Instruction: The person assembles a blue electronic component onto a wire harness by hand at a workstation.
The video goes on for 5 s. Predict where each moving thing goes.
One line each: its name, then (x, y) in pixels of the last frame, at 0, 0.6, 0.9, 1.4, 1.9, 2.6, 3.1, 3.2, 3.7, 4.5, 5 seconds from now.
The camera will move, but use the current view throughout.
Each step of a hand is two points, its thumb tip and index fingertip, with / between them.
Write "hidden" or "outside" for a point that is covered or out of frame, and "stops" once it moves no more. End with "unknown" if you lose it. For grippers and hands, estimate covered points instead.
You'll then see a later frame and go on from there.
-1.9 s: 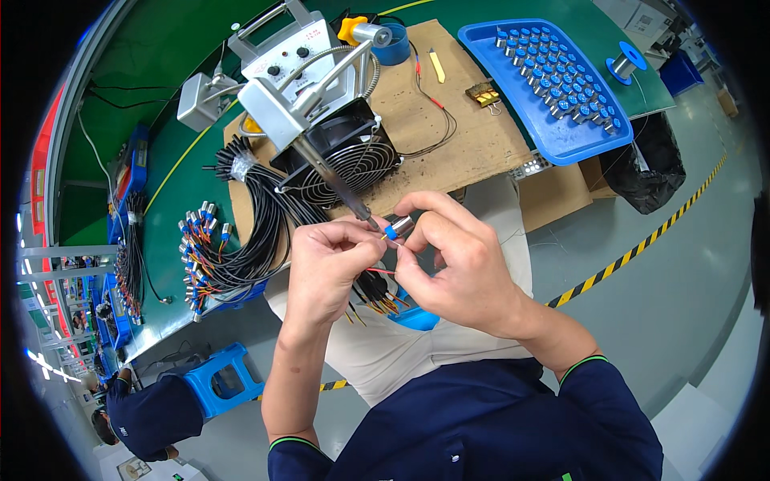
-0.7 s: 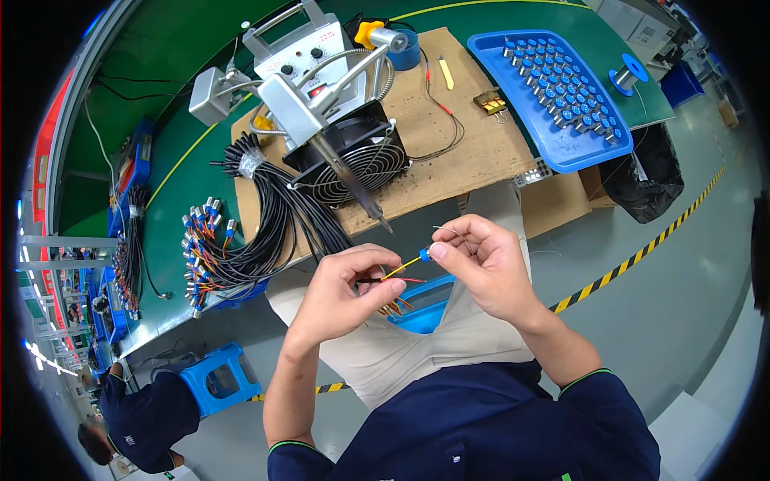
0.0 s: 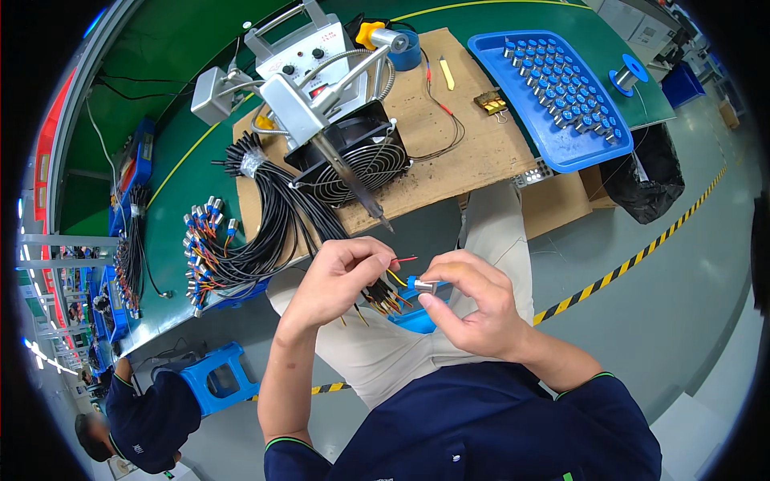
blue and silver cylindrical switch: (421, 285) (424, 278) (425, 274) (422, 281) (427, 276) (429, 262) (430, 262) (426, 268) (424, 260) (425, 276) (427, 258)
black cable with colored leads: (387, 269) (384, 263) (388, 263) (383, 261) (382, 259) (378, 262) (394, 262) (393, 265) (391, 264) (391, 263) (398, 254)
left hand: (385, 266)/(389, 270) (382, 250)/(387, 258) (390, 253)/(393, 255) (384, 251)/(388, 247) (380, 247)/(390, 237) (405, 263)/(408, 268) (394, 252)/(399, 259) (392, 250)/(397, 257) (393, 244)/(391, 256) (392, 251)/(392, 260) (400, 253)/(399, 265)
right hand: (425, 296)/(427, 277) (430, 291)/(434, 271) (432, 287)/(434, 266) (426, 295)/(431, 270) (430, 291)/(433, 265) (433, 277)/(435, 252) (433, 276)/(435, 252) (430, 281)/(434, 256) (429, 273)/(432, 250) (429, 289)/(435, 269) (430, 271)/(432, 249)

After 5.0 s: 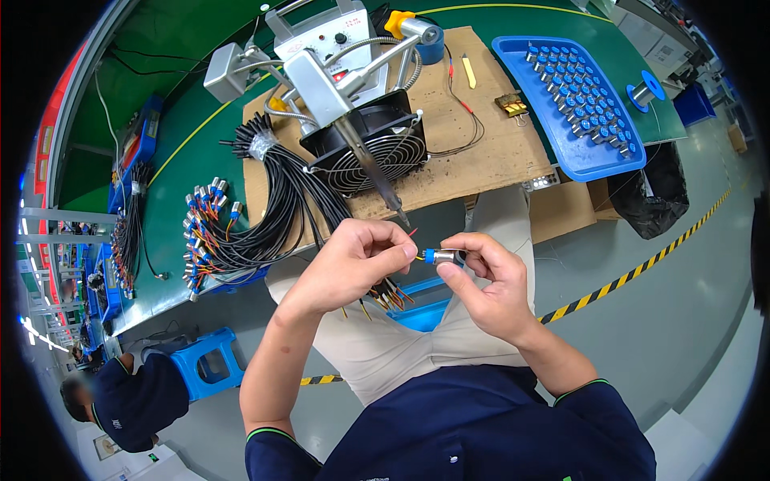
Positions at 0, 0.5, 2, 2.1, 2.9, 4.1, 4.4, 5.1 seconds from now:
blue and silver cylindrical switch: (439, 256) (439, 256) (427, 236) (426, 233) (426, 224) (424, 221) (425, 221) (425, 229)
black cable with colored leads: (410, 250) (413, 251) (402, 235) (403, 233) (397, 228) (397, 225) (396, 225) (399, 233)
thin solder wire: (454, 249) (455, 248) (445, 229) (436, 237) (424, 235) (420, 233) (420, 234) (422, 243)
left hand: (413, 250)/(410, 261) (411, 252)/(412, 257) (398, 232)/(407, 238) (398, 231)/(407, 236) (397, 227)/(405, 225) (392, 229)/(401, 227) (394, 230)/(400, 228) (395, 234)/(403, 234)
right hand: (442, 270)/(445, 248) (442, 270)/(445, 246) (457, 234)/(458, 232) (445, 242)/(448, 238) (435, 245)/(445, 243) (429, 245)/(442, 243) (429, 246)/(442, 244) (430, 253)/(443, 251)

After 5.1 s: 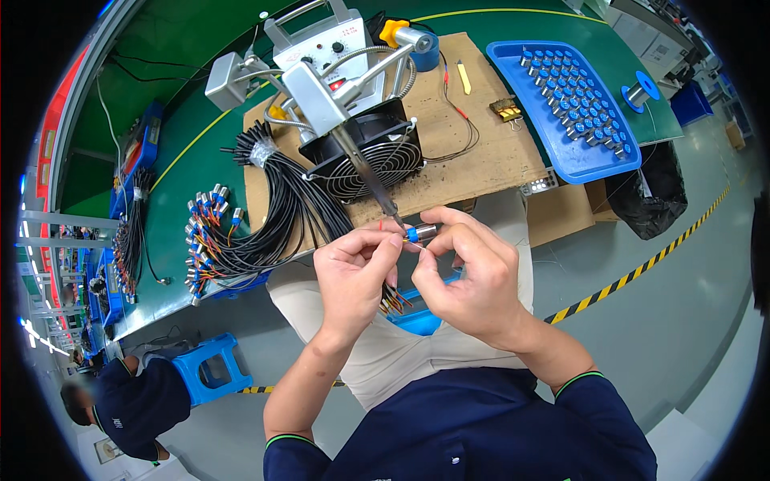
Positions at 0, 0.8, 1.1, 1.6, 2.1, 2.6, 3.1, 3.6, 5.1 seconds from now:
black cable with colored leads: (396, 237) (397, 243) (402, 248) (409, 250) (409, 252) (409, 252) (406, 250) (409, 247) (403, 238)
left hand: (392, 239)/(400, 238) (394, 245)/(402, 244) (391, 248)/(400, 245) (401, 249)/(408, 249) (403, 251)/(406, 256) (401, 252)/(406, 254) (399, 248)/(407, 254) (403, 245)/(410, 249) (392, 236)/(399, 236)

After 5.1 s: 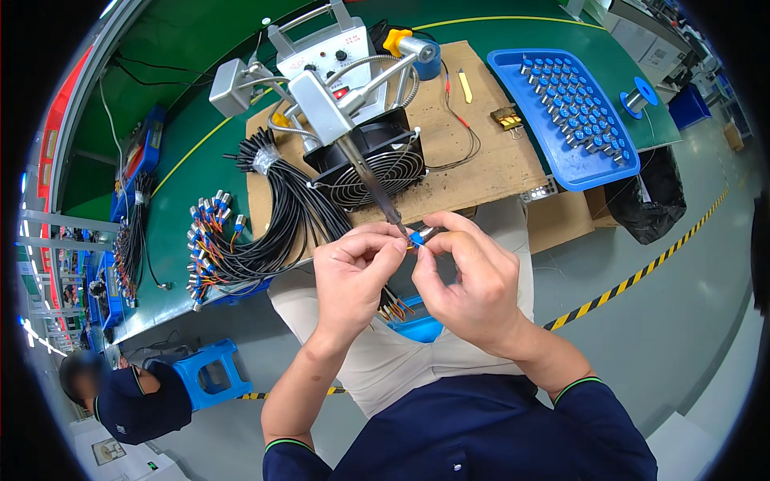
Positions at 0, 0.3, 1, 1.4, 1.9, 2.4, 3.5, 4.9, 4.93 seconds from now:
blue and silver cylindrical switch: (422, 236) (424, 236) (422, 235) (421, 237) (422, 243) (429, 266) (458, 275) hidden hidden
black cable with colored leads: (405, 247) (407, 246) (405, 244) (405, 245) (405, 251) (410, 272) (412, 280) hidden hidden
left hand: (395, 245)/(402, 245) (396, 245)/(402, 245) (394, 245)/(400, 245) (393, 246)/(400, 246) (396, 250)/(403, 250) (403, 268)/(412, 270) (402, 288)/(399, 280) (338, 320)/(335, 309) (340, 324)/(338, 311)
right hand: (428, 254)/(438, 252) (429, 254)/(439, 252) (426, 249)/(436, 247) (424, 253)/(436, 251) (425, 261)/(436, 260) (444, 264)/(436, 248) (465, 264)/(463, 276) (453, 292)/(465, 308) (450, 298)/(467, 311)

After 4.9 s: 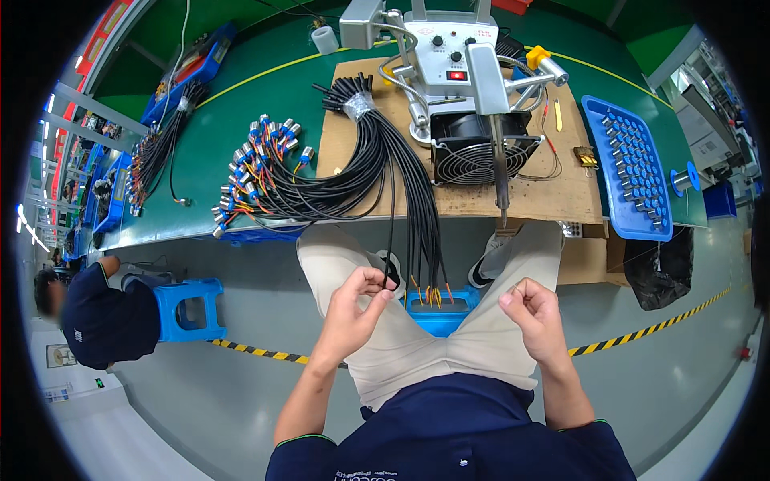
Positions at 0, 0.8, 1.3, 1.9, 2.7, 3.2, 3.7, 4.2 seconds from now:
black cable with colored leads: (387, 272) (475, 289) (486, 300) (480, 299) (476, 259) (471, 246) (478, 248) (477, 247)
blue and silver cylindrical switch: hidden hidden hidden hidden (592, 261) (504, 267) (503, 262) (504, 259)
thin solder wire: hidden (547, 307) (515, 319) (576, 263) (605, 266) (566, 260) (517, 252) hidden
left hand: (380, 294)/(382, 279) (457, 290)/(472, 277) (475, 305)/(479, 293) (466, 310)/(465, 307) (480, 277)/(479, 275) (480, 261)/(482, 260) stops
right hand: (502, 297)/(512, 314) (477, 321)/(497, 310) (490, 306)/(501, 302) (560, 259)/(563, 253) (585, 265)/(592, 259) (501, 274)/(503, 257) (497, 275)/(507, 252) (498, 271)/(508, 250)

